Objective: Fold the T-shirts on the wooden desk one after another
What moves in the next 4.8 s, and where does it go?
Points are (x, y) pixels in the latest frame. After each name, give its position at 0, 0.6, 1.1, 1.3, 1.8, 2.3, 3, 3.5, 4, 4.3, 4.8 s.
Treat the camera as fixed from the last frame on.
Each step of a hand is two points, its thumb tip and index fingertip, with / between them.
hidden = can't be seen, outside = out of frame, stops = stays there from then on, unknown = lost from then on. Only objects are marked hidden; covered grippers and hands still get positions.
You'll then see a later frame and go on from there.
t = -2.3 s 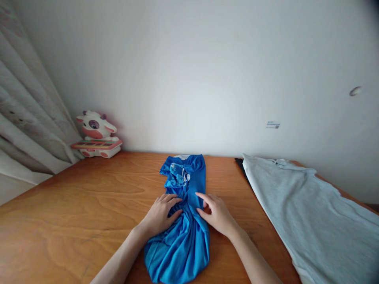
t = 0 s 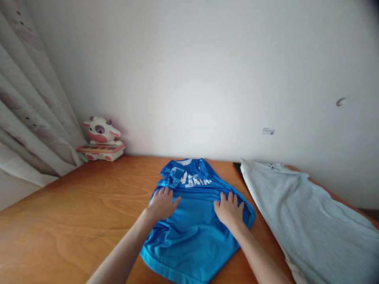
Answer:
blue marathon T-shirt: (194, 215) (193, 215) (191, 221) (193, 224) (193, 218) (190, 218) (190, 219) (192, 215) (192, 210) (190, 219) (188, 230)
left hand: (181, 200)/(179, 193) (182, 206)/(179, 191) (188, 202)/(188, 195) (196, 202)/(196, 192) (168, 193)/(159, 186) (156, 196)/(151, 189) (135, 232)/(147, 230) (147, 197)/(147, 200) (148, 212)/(150, 203) (135, 226)/(142, 223) (183, 211)/(185, 196)
right hand: (216, 202)/(222, 194) (207, 208)/(215, 198) (202, 202)/(202, 199) (199, 199)/(197, 190) (227, 192)/(233, 185) (220, 197)/(227, 188) (219, 282)/(217, 275) (230, 206)/(229, 210) (230, 235)/(229, 222) (242, 249)/(239, 246) (204, 200)/(200, 195)

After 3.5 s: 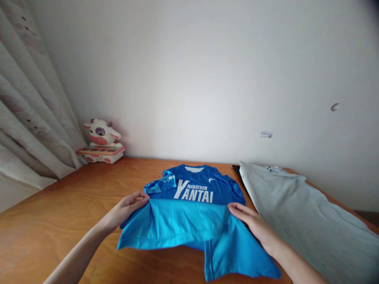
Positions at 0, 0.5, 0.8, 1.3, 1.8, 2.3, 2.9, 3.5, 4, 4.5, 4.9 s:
blue marathon T-shirt: (192, 217) (192, 212) (190, 222) (189, 233) (189, 224) (190, 231) (193, 228) (192, 219) (191, 214) stops
left hand: (148, 199)/(147, 203) (149, 215)/(151, 206) (136, 229)/(143, 226) (184, 213)/(186, 199) (180, 198)/(174, 188) (181, 209)/(176, 197) (186, 193)/(178, 186) (185, 186)/(183, 179) (183, 183)/(181, 179) (192, 185)/(191, 180) (197, 186)/(191, 177)
right hand: (231, 208)/(229, 212) (230, 237)/(229, 225) (242, 251)/(239, 249) (204, 203)/(200, 197) (200, 198)/(204, 188) (204, 206)/(210, 194) (208, 188)/(208, 184) (206, 189)/(207, 184) (207, 187)/(206, 180) (203, 183)/(206, 180) (199, 183)/(206, 177)

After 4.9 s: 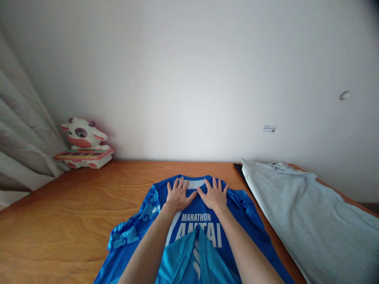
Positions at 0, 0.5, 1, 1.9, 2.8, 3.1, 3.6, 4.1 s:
blue marathon T-shirt: (192, 234) (192, 234) (192, 234) (192, 234) (186, 229) (187, 229) (179, 226) (179, 226)
left hand: (195, 192)/(188, 181) (179, 183)/(177, 177) (177, 185)/(173, 178) (179, 189)/(180, 187) (174, 183)/(174, 180) (178, 187)/(175, 181) (179, 189)/(175, 179) (172, 188)/(168, 179)
right hand: (198, 187)/(205, 179) (196, 188)/(205, 179) (190, 186)/(199, 177) (200, 183)/(199, 186) (232, 187)/(234, 187) (232, 184)/(238, 182) (194, 192)/(200, 182) (188, 190)/(196, 181)

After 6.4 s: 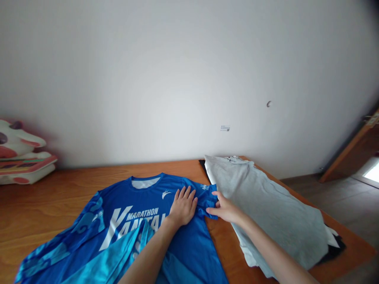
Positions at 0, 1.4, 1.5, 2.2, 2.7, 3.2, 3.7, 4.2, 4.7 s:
blue marathon T-shirt: (135, 233) (136, 229) (137, 229) (136, 237) (136, 237) (136, 241) (133, 239) (134, 240) (133, 242)
left hand: (195, 200)/(195, 191) (198, 190)/(195, 183) (198, 189)/(195, 182) (197, 193)/(196, 186) (180, 191)/(180, 184) (183, 202)/(184, 193) (185, 197)/(186, 192) (174, 197)/(173, 184) (165, 198)/(167, 184)
right hand: (207, 210)/(210, 193) (207, 202)/(213, 201) (208, 200)/(211, 198) (200, 250)/(194, 232) (200, 252)/(194, 233) (211, 193)/(217, 203) (200, 189)/(200, 191) (185, 221)/(184, 214) (201, 218)/(194, 206)

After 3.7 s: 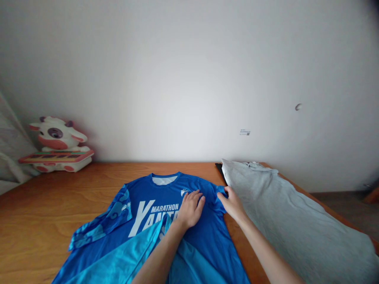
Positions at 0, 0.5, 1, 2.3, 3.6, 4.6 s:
blue marathon T-shirt: (158, 230) (159, 232) (158, 234) (157, 237) (163, 225) (167, 229)
left hand: (204, 198)/(205, 194) (192, 197)/(191, 184) (184, 197)/(186, 183) (180, 200)/(180, 193) (201, 193)/(201, 188) (203, 190)/(206, 183)
right hand: (219, 192)/(219, 194) (205, 222)/(204, 215) (221, 222)/(214, 209) (213, 231)/(210, 232) (200, 212)/(205, 198) (199, 215)/(203, 200)

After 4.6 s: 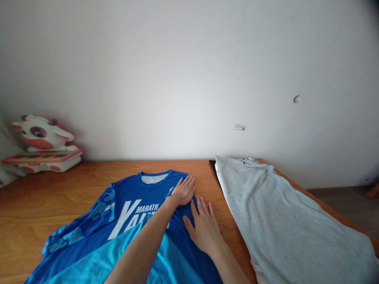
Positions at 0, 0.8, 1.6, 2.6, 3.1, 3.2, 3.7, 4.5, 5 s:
blue marathon T-shirt: (139, 230) (139, 230) (139, 230) (139, 230) (154, 237) (155, 236) (155, 230) stops
left hand: (193, 189)/(196, 181) (190, 191)/(192, 183) (198, 185)/(200, 178) outside/(83, 272) unknown
right hand: (184, 216)/(191, 199) (187, 215)/(185, 205) (194, 212)/(198, 197) (212, 218)/(212, 213) (224, 235)/(224, 244) (227, 236)/(227, 243) (210, 202)/(205, 201) (195, 182)/(193, 175) (181, 182)/(190, 175)

